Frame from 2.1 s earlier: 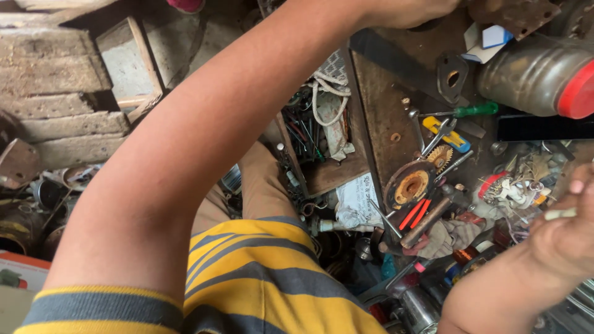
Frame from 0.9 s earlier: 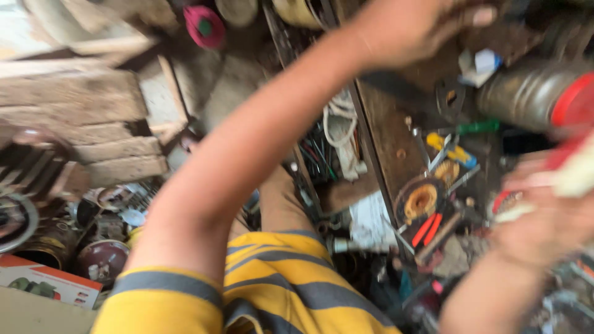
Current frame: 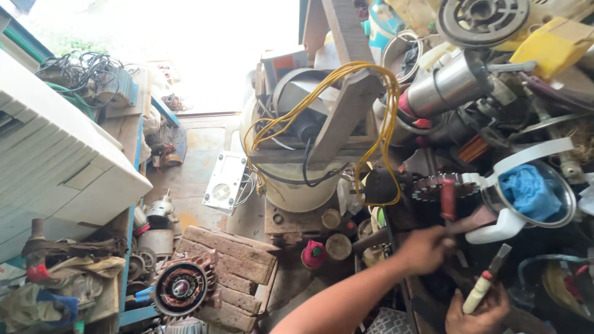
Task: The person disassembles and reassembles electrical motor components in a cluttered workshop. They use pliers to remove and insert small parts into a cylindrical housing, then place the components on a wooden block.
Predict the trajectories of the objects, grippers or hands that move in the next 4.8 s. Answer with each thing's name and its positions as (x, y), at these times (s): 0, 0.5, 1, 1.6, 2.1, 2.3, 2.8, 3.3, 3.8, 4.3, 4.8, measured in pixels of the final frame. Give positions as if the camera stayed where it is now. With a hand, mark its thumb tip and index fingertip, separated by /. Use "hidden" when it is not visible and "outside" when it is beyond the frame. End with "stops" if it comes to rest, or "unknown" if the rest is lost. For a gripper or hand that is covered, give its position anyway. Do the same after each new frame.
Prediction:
pliers with red and cream handles: (485, 277) (476, 309) outside outside outside outside outside outside outside outside outside
round rusty metal motor end cover: hidden hidden hidden (224, 306) (196, 315) (200, 322) (195, 318) (198, 319) (199, 324) (196, 327) (190, 332)
red-handled screwdriver: (448, 206) (443, 257) (462, 261) stops
left hand: (454, 244)/(452, 241) (458, 292)/(437, 283) unknown
right hand: (460, 291)/(503, 288) (471, 303)/(504, 287) outside/(454, 306) outside outside outside outside outside outside outside outside

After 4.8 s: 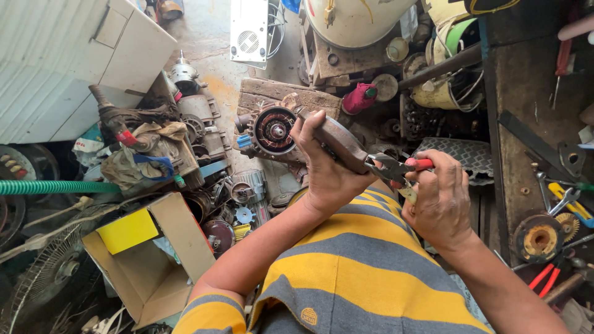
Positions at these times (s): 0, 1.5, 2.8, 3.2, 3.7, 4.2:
pliers with red and cream handles: (405, 174) (473, 152) (508, 153) (537, 162) (546, 162) (546, 162)
round rusty metal motor end cover: (340, 143) (368, 156) (417, 157) (521, 115) (557, 93) (559, 89)
red-handled screwdriver: (562, 67) (562, 67) (562, 67) (562, 67) (562, 67) (580, 83)
left hand: (383, 161)/(317, 114) (390, 191)/(357, 112) (427, 198)/(434, 121) (525, 151)/(533, 76) (556, 131)/(565, 62) (563, 109)/(573, 60)
right hand: (412, 180)/(415, 165) (444, 176)/(468, 149) (459, 187)/(467, 175) (507, 180)/(537, 172) (571, 114)/(585, 105) (566, 117)/(572, 103)

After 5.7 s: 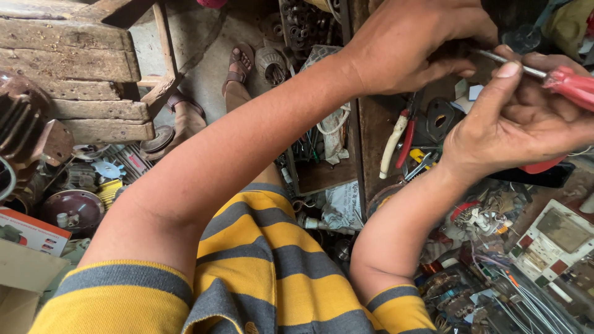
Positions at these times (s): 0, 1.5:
pliers with red and cream handles: (405, 127) outside
round rusty metal motor end cover: (450, 54) (399, 23)
red-handled screwdriver: (562, 82) (572, 92)
left hand: (467, 71)/(487, 36) (465, 64)/(465, 52)
right hand: (516, 65)/outside outside

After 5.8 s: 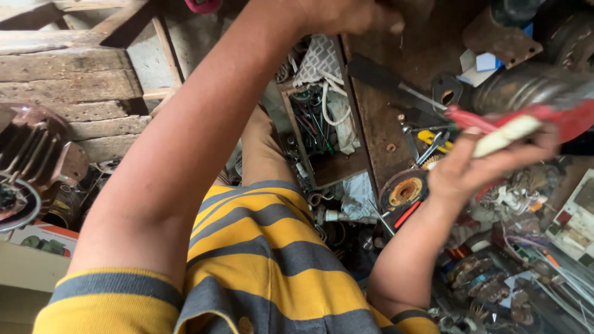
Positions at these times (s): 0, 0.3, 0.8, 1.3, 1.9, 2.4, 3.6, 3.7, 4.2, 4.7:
pliers with red and cream handles: (524, 122) (517, 109) (556, 139) hidden outside outside outside outside outside outside
round rusty metal motor end cover: hidden (385, 13) (315, 115) hidden outside outside outside outside outside outside
red-handled screwdriver: (462, 118) (468, 109) (403, 134) stops
left hand: (391, 28)/(390, 10) (377, 40)/(403, 1) (332, 152)/(320, 92) unknown
right hand: (479, 126)/(548, 117) (478, 116)/(533, 115) (494, 135)/(512, 120) unknown

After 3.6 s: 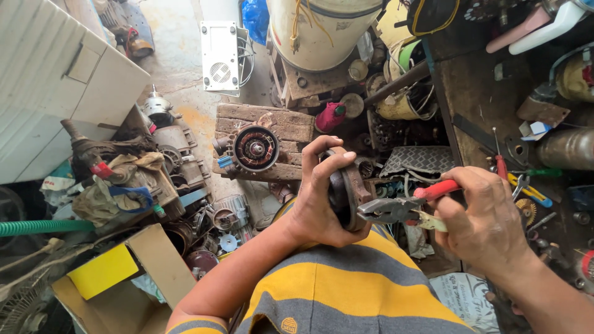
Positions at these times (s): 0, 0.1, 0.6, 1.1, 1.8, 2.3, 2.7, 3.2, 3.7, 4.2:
pliers with red and cream handles: (425, 206) (424, 207) (418, 199) (421, 196) (437, 200) (458, 206) (449, 202) (430, 191) (468, 199) (453, 181)
round rusty metal motor end cover: (346, 190) (346, 190) (347, 187) (351, 187) (359, 185) (345, 158) (355, 146) (354, 142) (361, 163) (365, 166)
left hand: (365, 216)/(348, 154) (366, 216)/(349, 153) (368, 208)/(344, 149) (371, 214)/(352, 146) (376, 223)/(366, 151) (379, 166)/(332, 129) (391, 151)/(331, 111) (382, 152)/(330, 103) (360, 197)/(368, 119) (368, 207)/(366, 123)
right hand: (437, 210)/(441, 197) (434, 196)/(452, 189) (431, 191)/(458, 184) (434, 206)/(428, 185) (466, 190)/(457, 188) (422, 208)/(431, 199) (460, 218)/(429, 191) (433, 203)/(418, 176) (485, 219)/(456, 202) (432, 191)/(434, 164)

